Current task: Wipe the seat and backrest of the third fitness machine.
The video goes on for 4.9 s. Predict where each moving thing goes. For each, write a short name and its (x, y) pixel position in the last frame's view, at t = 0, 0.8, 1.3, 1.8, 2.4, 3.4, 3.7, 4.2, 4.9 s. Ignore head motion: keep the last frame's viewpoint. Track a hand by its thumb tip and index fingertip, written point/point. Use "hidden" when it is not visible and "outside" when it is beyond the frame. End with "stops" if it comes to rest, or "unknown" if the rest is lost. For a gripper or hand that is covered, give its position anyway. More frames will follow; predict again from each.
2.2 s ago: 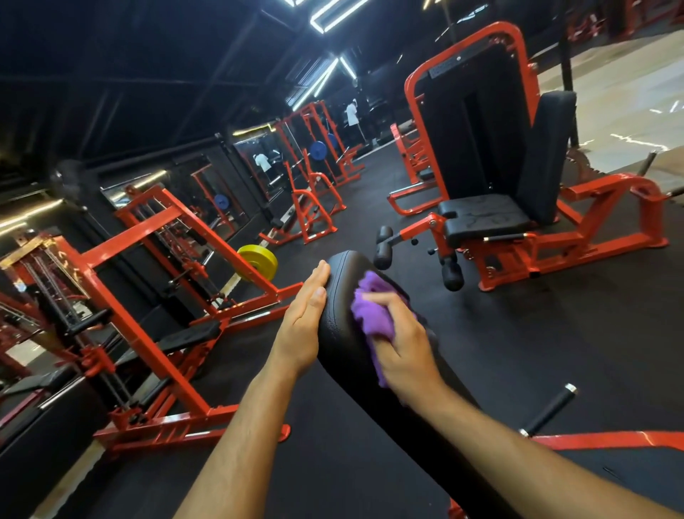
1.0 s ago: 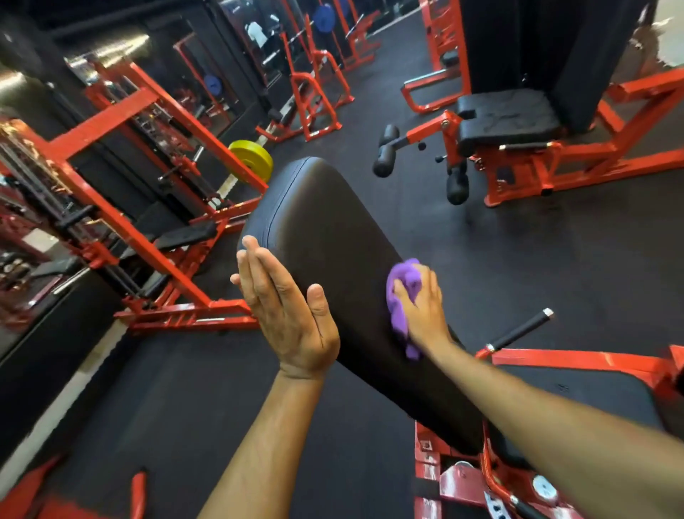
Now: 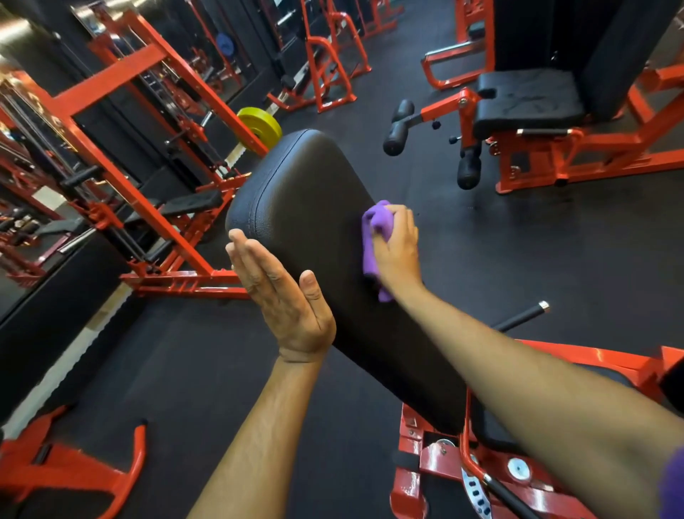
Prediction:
purple cleaning cloth: (376, 244) (335, 492) (252, 470) (243, 383) (271, 312) (370, 226) (394, 217) (419, 204) (412, 156)
left hand: (292, 262)/(241, 242) (234, 477)/(223, 439) outside/(180, 500) (192, 407)/(201, 390) (229, 332)/(231, 320) (357, 213)/(369, 207) (390, 202)/(404, 198) (460, 201)/(467, 197) (447, 200)/(431, 201)
right hand: (381, 228)/(386, 222) (312, 457)/(315, 437) (244, 431)/(236, 434) (246, 354)/(242, 354) (282, 297)/(274, 292) (383, 224)/(384, 216) (406, 218)/(408, 208) (429, 209)/(433, 209) (390, 159)/(397, 164)

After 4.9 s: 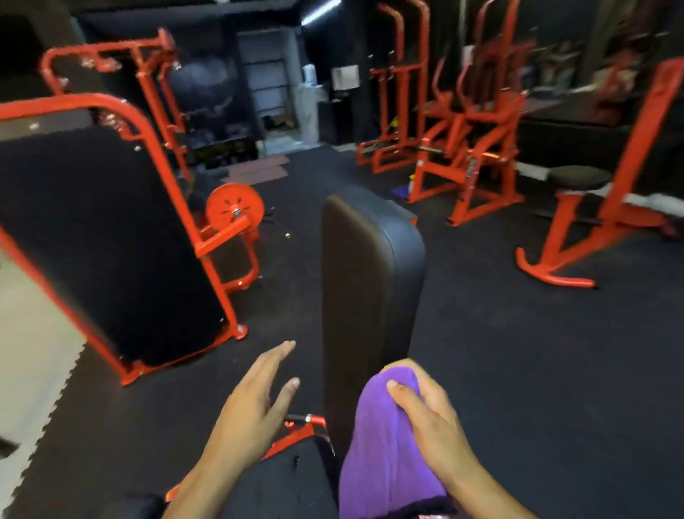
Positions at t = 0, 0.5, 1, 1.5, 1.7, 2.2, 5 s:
purple cleaning cloth: (387, 449) (429, 262) (397, 267) (418, 265) (386, 370) (420, 415) hidden
left hand: (296, 380)/(295, 343) (354, 251)/(352, 205) (364, 268)/(358, 223) (368, 270)/(364, 227) (370, 272)/(367, 227) (369, 321)/(362, 276) unknown
right hand: (390, 389)/(377, 390) (443, 236)/(462, 206) (397, 273)/(421, 242) (430, 269)/(445, 234) (395, 373)/(405, 338) (443, 421)/(460, 374) unknown

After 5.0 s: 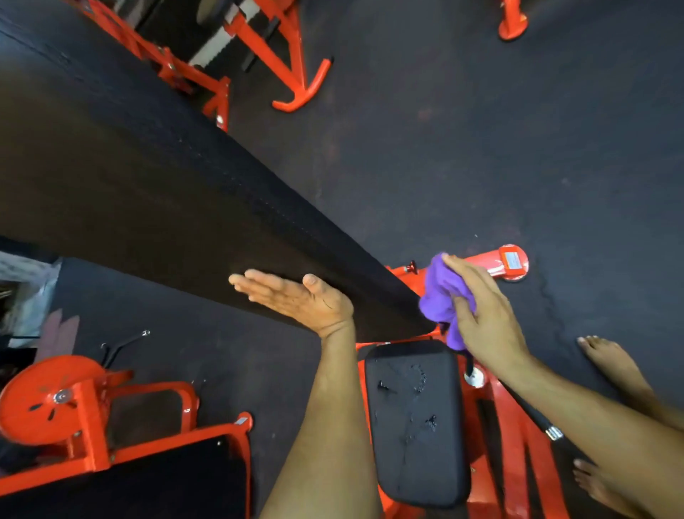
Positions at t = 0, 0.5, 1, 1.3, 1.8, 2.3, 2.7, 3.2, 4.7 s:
purple cleaning cloth: hidden hidden (451, 343) (433, 322) (452, 346) (368, 417) (252, 312) (298, 305) (332, 328)

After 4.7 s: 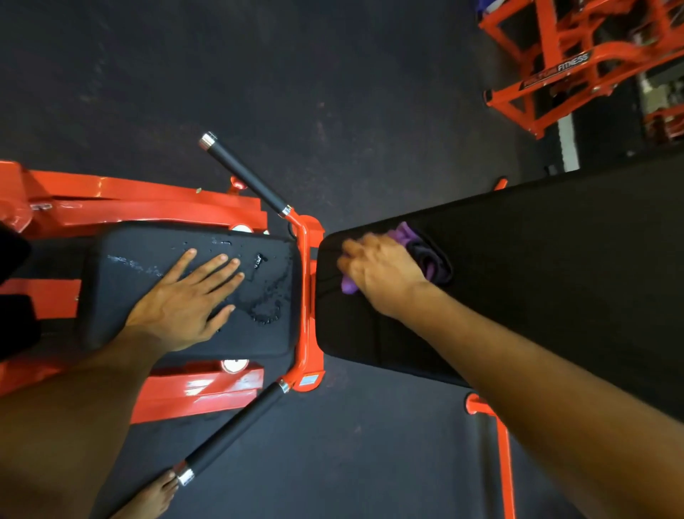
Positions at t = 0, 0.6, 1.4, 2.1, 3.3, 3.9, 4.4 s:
purple cleaning cloth: (398, 258) (344, 280) (395, 328) (370, 330) (379, 330) (426, 319) (447, 406)
left hand: (228, 305)/(233, 268) (226, 303)/(233, 268) (227, 303)/(233, 267) (227, 303)/(234, 266) (226, 303)/(230, 263) (228, 304)/(229, 263) (247, 330)/(247, 271)
right hand: (356, 281)/(347, 270) (307, 300)/(301, 290) (394, 352)/(366, 321) (365, 355)/(347, 326) (376, 347)/(369, 328) (413, 345)/(409, 325) (443, 451)/(412, 434)

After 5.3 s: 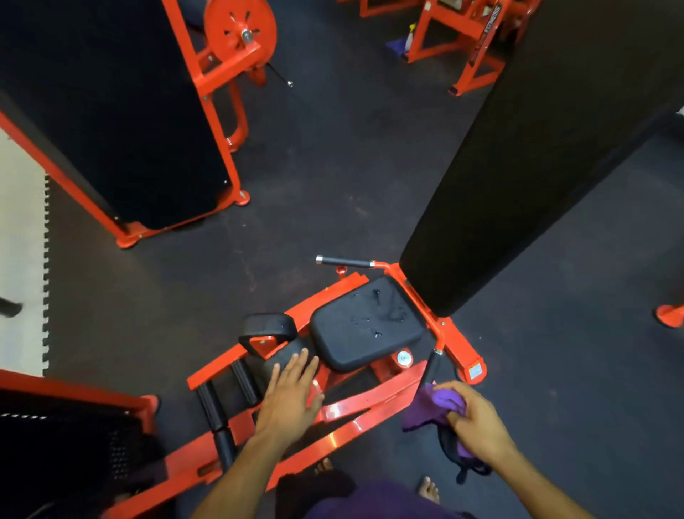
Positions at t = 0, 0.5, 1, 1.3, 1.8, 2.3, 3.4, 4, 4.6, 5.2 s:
purple cleaning cloth: (440, 415) (379, 395) (317, 345) (314, 355) (314, 353) (327, 351) (271, 393) (267, 399) (306, 388) (298, 384)
left hand: (322, 395)/(315, 360) (276, 334)/(258, 312) (279, 331)/(263, 316) (277, 332)/(260, 317) (278, 333)/(264, 317) (282, 330)/(277, 311) (289, 327)/(290, 302) (306, 346)/(316, 335) stops
right hand: (462, 425)/(433, 400) (394, 401)/(376, 368) (312, 350)/(304, 334) (307, 342)/(302, 344) (314, 345)/(310, 336) (304, 370)/(307, 341) (265, 421)/(264, 386) (284, 399)/(282, 399) (309, 380)/(318, 373) (307, 375)/(310, 374)

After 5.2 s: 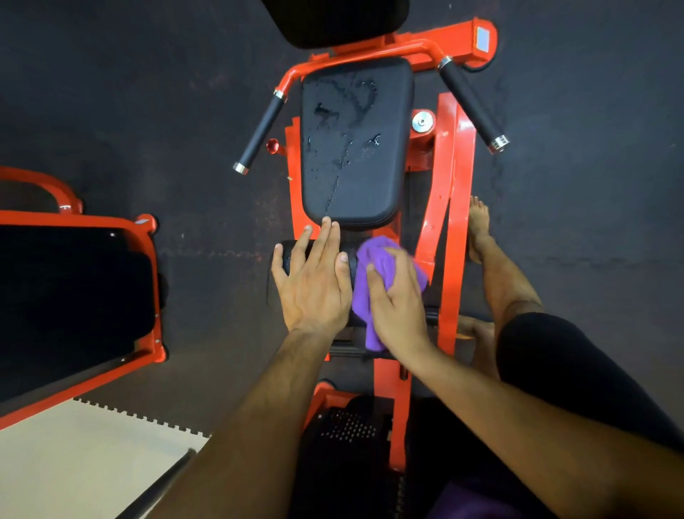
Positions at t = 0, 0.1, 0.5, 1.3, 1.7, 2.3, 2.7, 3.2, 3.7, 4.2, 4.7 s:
purple cleaning cloth: (383, 285) (382, 246) (424, 317) (277, 219) (270, 288) (311, 208) (326, 224) (313, 215) (288, 311) (298, 313) (256, 278)
left hand: (335, 253)/(329, 225) (335, 254)/(329, 226) (340, 258)/(332, 231) (381, 343)/(353, 295) (394, 338)/(344, 290) (297, 274)/(259, 282) (310, 271)/(275, 277) (310, 269)/(276, 276) (334, 243)/(289, 256) (329, 247)/(290, 260) (332, 249)/(290, 259)
right hand: (378, 267)/(378, 262) (381, 236)/(381, 232) (404, 276)/(405, 291) (274, 219)/(267, 213) (294, 300)/(274, 312) (289, 214)/(283, 205) (304, 238)/(303, 240) (288, 231)/(288, 235) (296, 322)/(295, 320) (304, 318)/(306, 321) (267, 297)/(271, 298)

